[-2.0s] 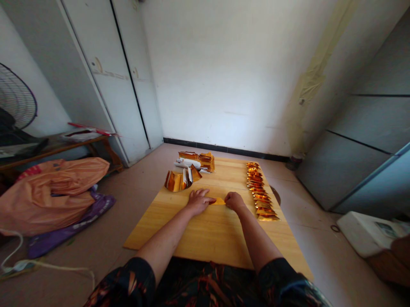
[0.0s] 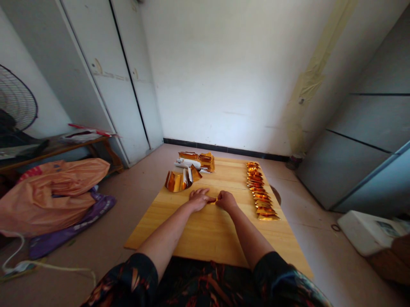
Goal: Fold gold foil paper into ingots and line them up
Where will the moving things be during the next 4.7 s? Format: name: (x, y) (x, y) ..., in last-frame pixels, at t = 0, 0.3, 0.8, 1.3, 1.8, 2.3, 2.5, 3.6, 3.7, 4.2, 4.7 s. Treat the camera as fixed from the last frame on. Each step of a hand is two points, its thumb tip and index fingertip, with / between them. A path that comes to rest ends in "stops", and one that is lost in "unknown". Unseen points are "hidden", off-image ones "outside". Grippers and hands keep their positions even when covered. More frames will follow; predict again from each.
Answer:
left hand: (213, 200)/(213, 198) (211, 203)/(214, 200) (213, 203)/(215, 201) (211, 198)/(213, 200) (214, 199)/(210, 185) (214, 203)/(212, 185) (214, 202)/(211, 184) (212, 199)/(214, 196) (213, 200)/(215, 197) (212, 201)/(215, 198) (216, 201)/(215, 191)
right hand: (217, 203)/(218, 200) (227, 202)/(222, 202) (221, 204)/(219, 204) (221, 200)/(220, 204) stops

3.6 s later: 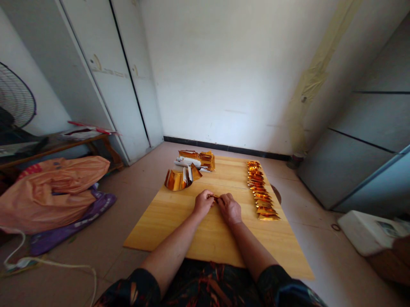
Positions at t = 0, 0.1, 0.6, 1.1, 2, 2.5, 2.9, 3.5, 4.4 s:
gold foil paper: (215, 197) (216, 199) (217, 200) (216, 197) (215, 197) (215, 196) (214, 196) (235, 205) (271, 221)
left hand: (212, 198)/(214, 195) (213, 199)/(215, 196) (212, 200)/(215, 198) (216, 200)/(215, 190) (216, 200)/(208, 182) (214, 199)/(204, 181) (215, 200)/(204, 182) (215, 207)/(208, 183) (215, 206)/(213, 186)

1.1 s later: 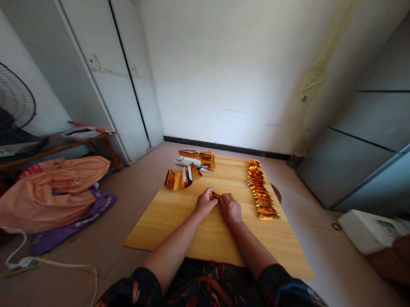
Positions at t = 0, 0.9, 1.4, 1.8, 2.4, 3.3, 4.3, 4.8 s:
gold foil paper: (216, 196) (215, 196) (215, 195) (215, 196) (235, 204) (271, 220) stops
left hand: (216, 200)/(215, 190) (216, 199)/(208, 181) (214, 198)/(204, 181) (215, 200)/(204, 182) (216, 206)/(208, 183) (215, 206)/(214, 186) (213, 203)/(217, 196) (185, 179)/(183, 179)

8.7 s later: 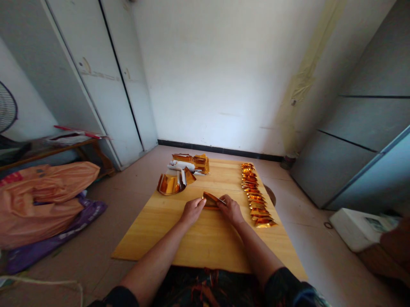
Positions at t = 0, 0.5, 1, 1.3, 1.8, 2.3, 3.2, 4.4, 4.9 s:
left hand: (205, 201)/(204, 208) (200, 216)/(209, 211) (205, 205)/(206, 208) (204, 204)/(203, 199) (204, 207)/(207, 201) (205, 207)/(207, 206) (197, 202)/(201, 191) (200, 198)/(203, 195) (201, 197)/(203, 193)

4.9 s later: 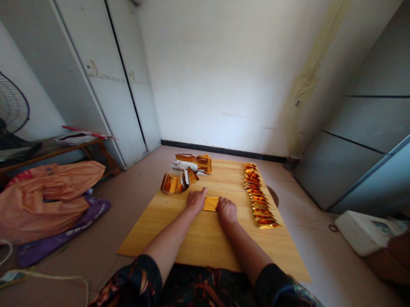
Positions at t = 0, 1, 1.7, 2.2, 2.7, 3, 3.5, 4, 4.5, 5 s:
left hand: (204, 196)/(206, 193) (203, 202)/(205, 195) (204, 202)/(206, 203) (204, 201)/(206, 203) (205, 200)/(206, 201) (207, 202)/(208, 199) (207, 206)/(208, 198) (201, 206)/(207, 197) (205, 207)/(207, 196) (200, 213)/(206, 214)
right hand: (221, 204)/(220, 204) (220, 205)/(221, 204) (222, 204)/(221, 204) (221, 202)/(221, 203) (221, 201)/(221, 203) (224, 201)/(223, 203) (211, 207)/(221, 200) (227, 205)/(223, 205) (221, 205)/(220, 200) (230, 219)/(220, 214)

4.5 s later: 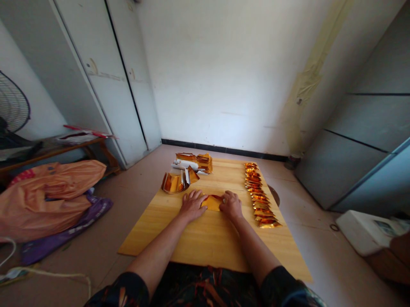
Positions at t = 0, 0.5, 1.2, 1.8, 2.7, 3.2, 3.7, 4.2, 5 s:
left hand: (205, 207)/(208, 196) (200, 212)/(207, 213) (207, 209)/(205, 213) (206, 208)/(204, 212) (205, 219)/(210, 219) (204, 221)/(211, 219) (209, 214)/(207, 213) (207, 212)/(209, 211) (206, 212)/(212, 206)
right hand: (222, 205)/(221, 199) (231, 219)/(221, 213) (224, 210)/(225, 216) (224, 210)/(226, 213) (215, 215)/(220, 213) (230, 214)/(223, 213) (222, 213)/(215, 210) stops

